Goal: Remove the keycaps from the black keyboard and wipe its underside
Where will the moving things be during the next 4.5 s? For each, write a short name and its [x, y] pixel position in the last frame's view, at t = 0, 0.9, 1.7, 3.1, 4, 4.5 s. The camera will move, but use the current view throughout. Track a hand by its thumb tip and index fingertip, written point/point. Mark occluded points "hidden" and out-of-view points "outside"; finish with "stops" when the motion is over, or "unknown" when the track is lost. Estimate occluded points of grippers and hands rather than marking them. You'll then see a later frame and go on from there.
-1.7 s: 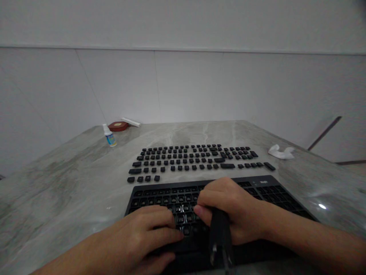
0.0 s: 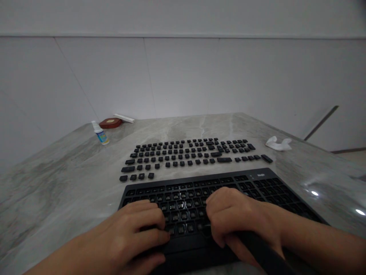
black keycap puller: [252, 244] hidden [203, 240] hidden hidden outside
black spacebar keycap: [188, 243] [188, 243] [188, 243] [169, 244] [171, 243] [168, 247]
left hand: [160, 246]/[173, 246] [155, 261]/outside outside/[163, 266] [146, 254]/[158, 256] [141, 268]/outside [148, 260]/outside
right hand: [222, 250]/[232, 253] outside [199, 241]/[189, 247] [164, 267]/outside outside outside/[183, 274]

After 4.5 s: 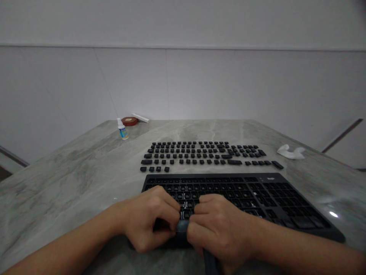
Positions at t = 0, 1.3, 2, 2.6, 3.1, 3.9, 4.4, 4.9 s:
black keycap puller: [209, 258] [198, 211] [204, 206] [208, 250] [261, 173] [235, 177] [231, 179] [231, 182]
black spacebar keycap: [182, 227] [180, 225] [183, 225] [194, 223] [204, 222] stops
left hand: [170, 229]/[164, 238] [180, 233]/[183, 225] [182, 227]/[180, 232] [190, 239]/[186, 239] [188, 223]/[196, 225] [189, 225]/[181, 237] [201, 228]/[205, 220] [197, 221]/[197, 220]
right hand: [190, 248]/[199, 244] [189, 217]/[194, 221] [190, 211]/[199, 218] [189, 237]/[197, 239] [217, 168]/[232, 180] [207, 177]/[220, 185] [205, 178]/[219, 188] [206, 178]/[220, 189]

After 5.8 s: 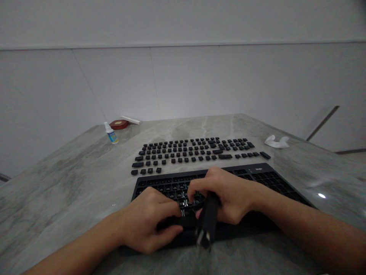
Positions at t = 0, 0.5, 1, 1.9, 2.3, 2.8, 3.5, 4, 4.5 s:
black keycap puller: [209, 215] [195, 237] [194, 178] [206, 170] [204, 173] [193, 176] [185, 159] stops
black spacebar keycap: [188, 222] [185, 219] [179, 185] [184, 181] [183, 184] [177, 181] [179, 166] [179, 168] [180, 169]
left hand: [179, 226]/[179, 228] [178, 227]/[167, 230] [171, 189]/[170, 198] [170, 215]/[168, 231] [170, 230]/[171, 245] [165, 196]/[150, 216] [153, 167]/[151, 177] [154, 165]/[158, 174] [158, 165]/[162, 173]
right hand: [201, 216]/[194, 208] [200, 240]/[196, 218] [187, 187]/[200, 194] [195, 182]/[203, 188] [194, 186]/[202, 191] [189, 185]/[193, 184] [186, 166]/[188, 166] [184, 169]/[187, 167] [185, 169]/[188, 167]

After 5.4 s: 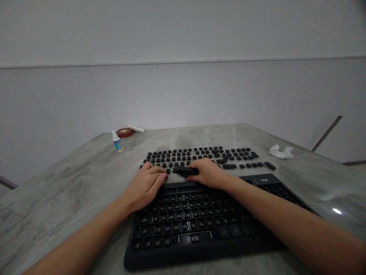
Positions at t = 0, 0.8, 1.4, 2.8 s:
black keycap puller: [187, 171] [186, 173] [187, 171] [197, 158]
black spacebar keycap: hidden [183, 180] [182, 179] [176, 176]
left hand: [165, 174]/[170, 180] [165, 174]/[168, 181] [166, 178]/[175, 182] [167, 176]/[171, 171]
right hand: [188, 179]/[188, 175] [189, 180]/[190, 177] [188, 176]/[190, 177] [188, 160]/[195, 169]

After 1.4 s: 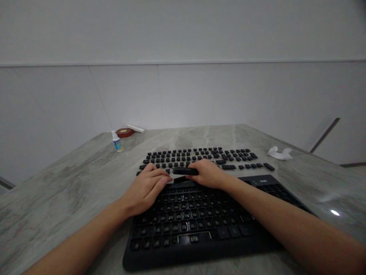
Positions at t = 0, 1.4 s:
black keycap puller: [187, 171] [197, 159]
left hand: [166, 178]/[175, 182] [167, 177]/[170, 172]
right hand: [187, 177]/[190, 178] [188, 161]/[195, 170]

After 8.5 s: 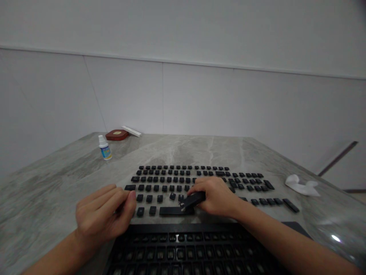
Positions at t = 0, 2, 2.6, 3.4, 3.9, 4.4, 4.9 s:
black keycap puller: [194, 199] [199, 187] [200, 190] [191, 211] [195, 205] [201, 201] [200, 203]
small black keycap: [173, 196] [173, 196] [173, 196] [180, 198] stops
small black keycap: [181, 198] [181, 198] [181, 198] hidden hidden [190, 198] [189, 199]
left hand: [134, 190]/[127, 208] [170, 203]/[178, 200] [171, 195]/[173, 203] [172, 197]/[174, 205] [173, 198]/[172, 206] [178, 198]/[178, 204] [183, 205]/[182, 207]
right hand: [199, 199]/[188, 199] [202, 191]/[193, 186] [202, 194]/[191, 189] [197, 210]/[183, 206] [199, 206]/[184, 202] [207, 202]/[193, 203] [206, 206]/[193, 205]

